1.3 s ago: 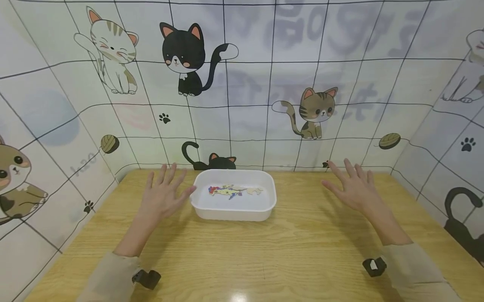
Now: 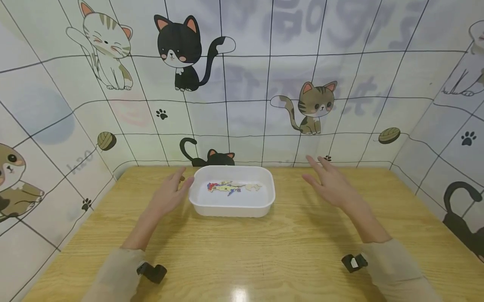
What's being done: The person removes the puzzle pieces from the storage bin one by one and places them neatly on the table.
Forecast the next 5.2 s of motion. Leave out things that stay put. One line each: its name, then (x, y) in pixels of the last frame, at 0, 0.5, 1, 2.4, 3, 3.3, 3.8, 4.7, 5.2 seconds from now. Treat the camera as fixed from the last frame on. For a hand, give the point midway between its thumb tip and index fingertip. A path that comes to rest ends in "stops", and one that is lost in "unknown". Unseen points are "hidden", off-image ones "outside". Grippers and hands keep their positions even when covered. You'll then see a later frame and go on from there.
white plastic storage bin: (232, 191) (232, 191) (235, 191) (250, 198) stops
thin pink-purple puzzle piece: hidden hidden hidden hidden hidden hidden (250, 186) (270, 172) (290, 168)
left hand: (191, 172) (196, 176) (200, 182) (213, 190) stops
right hand: (309, 165) (298, 164) (285, 165) (258, 186) (259, 193) (258, 193) (257, 189) (277, 171) (300, 171)

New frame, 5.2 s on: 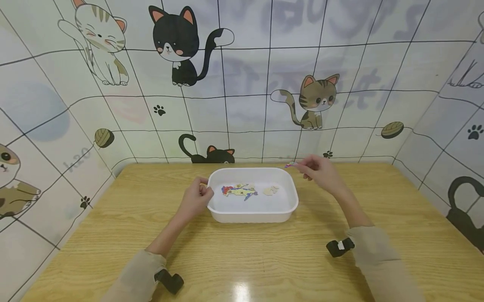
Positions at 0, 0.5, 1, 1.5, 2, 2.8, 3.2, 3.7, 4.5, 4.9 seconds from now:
thin pink-purple puzzle piece: (291, 164) (309, 173) (307, 181) (300, 182) stops
right hand: (301, 167) (318, 173) (316, 180) (310, 181) (310, 180) (314, 174) (310, 169) (296, 168) (265, 182) (257, 184)

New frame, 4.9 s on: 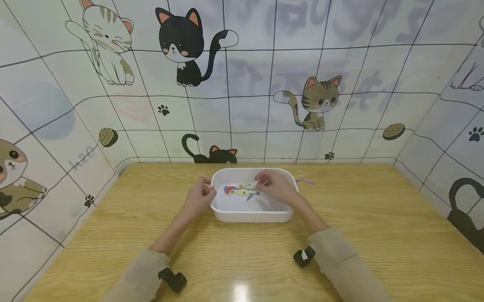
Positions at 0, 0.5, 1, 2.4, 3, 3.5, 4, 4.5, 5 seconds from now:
large yellow and blue puzzle piece: (243, 192) (243, 192) (242, 192) (250, 174) (265, 161) (286, 160) (309, 164) (324, 174) (329, 180)
right hand: (259, 184) (252, 186) (252, 194) (260, 180) (277, 166) (298, 161) (324, 164) (339, 172) (344, 177)

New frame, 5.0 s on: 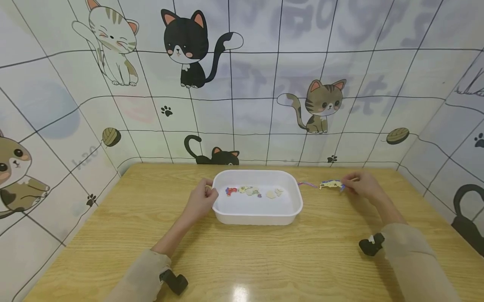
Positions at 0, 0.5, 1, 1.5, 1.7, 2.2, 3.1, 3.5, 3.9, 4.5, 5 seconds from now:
right hand: (346, 181) (344, 182) (344, 181) (345, 177) (340, 173) (320, 166) (277, 174) (261, 180) (253, 184) (248, 188) (247, 196)

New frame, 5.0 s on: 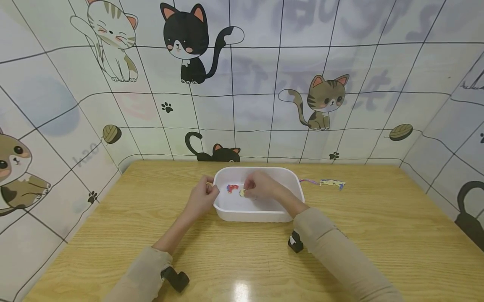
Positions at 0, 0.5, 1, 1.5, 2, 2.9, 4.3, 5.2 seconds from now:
small yellow puzzle piece: (244, 192) (241, 188) (245, 178) (260, 171) (280, 169) (328, 169) (350, 181) (351, 183)
right hand: (249, 193) (245, 188) (250, 180) (266, 175) (286, 173) (334, 173) (360, 185) (360, 181)

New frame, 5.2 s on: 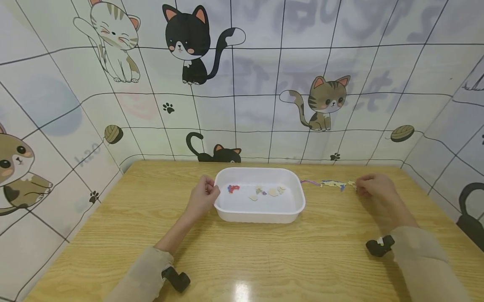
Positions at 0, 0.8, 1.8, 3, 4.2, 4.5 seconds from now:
right hand: (361, 182) (324, 172) (270, 177) (240, 187) (240, 193) (238, 195)

